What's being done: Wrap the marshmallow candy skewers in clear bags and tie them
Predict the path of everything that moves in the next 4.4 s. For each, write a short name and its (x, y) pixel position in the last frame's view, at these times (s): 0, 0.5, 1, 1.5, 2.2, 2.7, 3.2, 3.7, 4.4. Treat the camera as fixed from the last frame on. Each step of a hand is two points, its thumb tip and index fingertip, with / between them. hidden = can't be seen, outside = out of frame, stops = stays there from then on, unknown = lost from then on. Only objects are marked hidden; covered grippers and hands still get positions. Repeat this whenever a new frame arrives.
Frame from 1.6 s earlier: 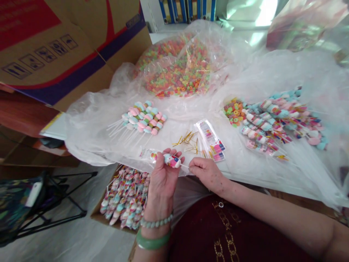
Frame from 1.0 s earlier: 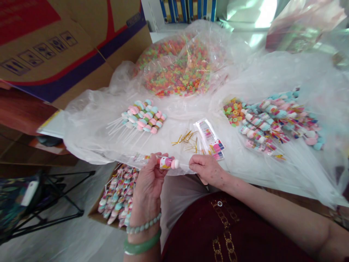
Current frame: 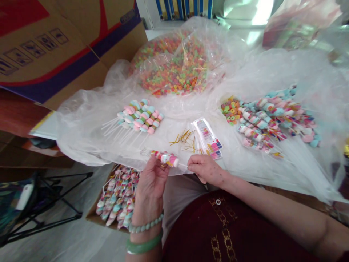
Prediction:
marshmallow candy skewer: (167, 159) (163, 159) (164, 154) (162, 157) (164, 156) (172, 151) (175, 144) (181, 143) (181, 163)
clear printed candy bag: (162, 157) (159, 159) (162, 153) (160, 156) (163, 155) (172, 149) (175, 141) (181, 141) (181, 162)
gold twist tie: hidden hidden hidden hidden hidden (193, 145) (193, 145) (182, 155) hidden
left hand: (157, 155)/(160, 154) (158, 155)/(159, 154) (180, 158)/(177, 158) (173, 154)/(177, 158) (180, 169)/(183, 174) (172, 163)/(173, 170) (177, 155)/(177, 162) (182, 154)/(183, 160) (187, 163)/(187, 160)

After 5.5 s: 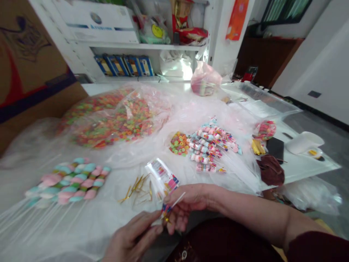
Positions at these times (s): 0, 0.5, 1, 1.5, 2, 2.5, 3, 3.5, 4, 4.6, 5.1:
marshmallow candy skewer: (165, 213) (207, 154) (205, 154) hidden hidden hidden hidden hidden hidden hidden hidden
clear printed candy bag: (165, 211) (206, 154) (204, 155) hidden hidden hidden hidden hidden hidden hidden hidden
clear printed candy bag: (164, 175) (164, 175) (165, 177) (158, 176) (165, 163) (122, 204) outside outside (88, 244) (71, 241) (66, 247)
marshmallow candy skewer: (98, 183) (98, 183) (98, 183) (98, 183) (98, 183) (98, 183) (98, 183) (90, 189) (116, 192) (131, 212) (132, 213)
left hand: (167, 228)/(171, 221) (142, 210)/(144, 200) (143, 215)/(148, 212) (143, 211)/(147, 208) (130, 213)/(136, 207) (117, 229)/(135, 206) outside outside (91, 231)/(103, 229) (57, 247)/(54, 250) (54, 252)/(51, 253)
right hand: (162, 212)/(168, 227) (216, 159)/(213, 157) (172, 173)/(171, 168) (168, 169)/(168, 173) (175, 160)/(177, 162) unknown

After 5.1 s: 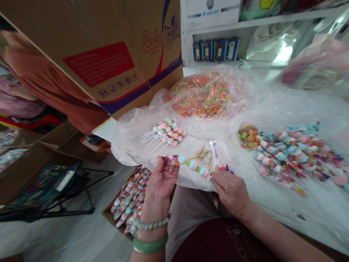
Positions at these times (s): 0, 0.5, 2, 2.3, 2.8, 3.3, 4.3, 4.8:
clear printed candy bag: (166, 160) (164, 161) (168, 161) (176, 158) (172, 162) (177, 163) (172, 160) (173, 158)
marshmallow candy skewer: (194, 166) (192, 173) (190, 172) (193, 171) stops
left hand: (162, 159)/(163, 158) (167, 157)/(170, 161) (175, 158)/(177, 158) (184, 161)/(185, 162) (181, 164)/(183, 167) (187, 165)/(188, 162) (179, 158)/(183, 158) (184, 160)/(188, 162)
right hand: (214, 179)/(209, 178) (209, 183)/(216, 194) (203, 183)/(201, 186) (206, 184)/(205, 186) (208, 180)/(208, 183) (204, 181)/(202, 185) (205, 183)/(203, 185) (208, 180)/(207, 181)

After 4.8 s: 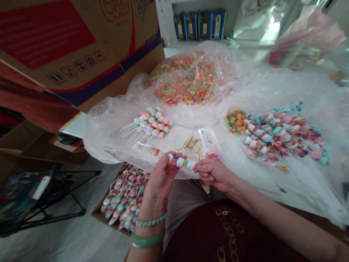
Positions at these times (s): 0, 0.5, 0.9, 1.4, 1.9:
left hand: (169, 152)/(174, 154) (176, 154)/(180, 153) (158, 151)/(162, 153) (157, 151)/(164, 153) (167, 152)/(173, 154)
right hand: (196, 170)/(195, 171) (193, 172)/(190, 177) (192, 174)/(192, 178) (192, 176)/(191, 179) (195, 171)/(196, 174)

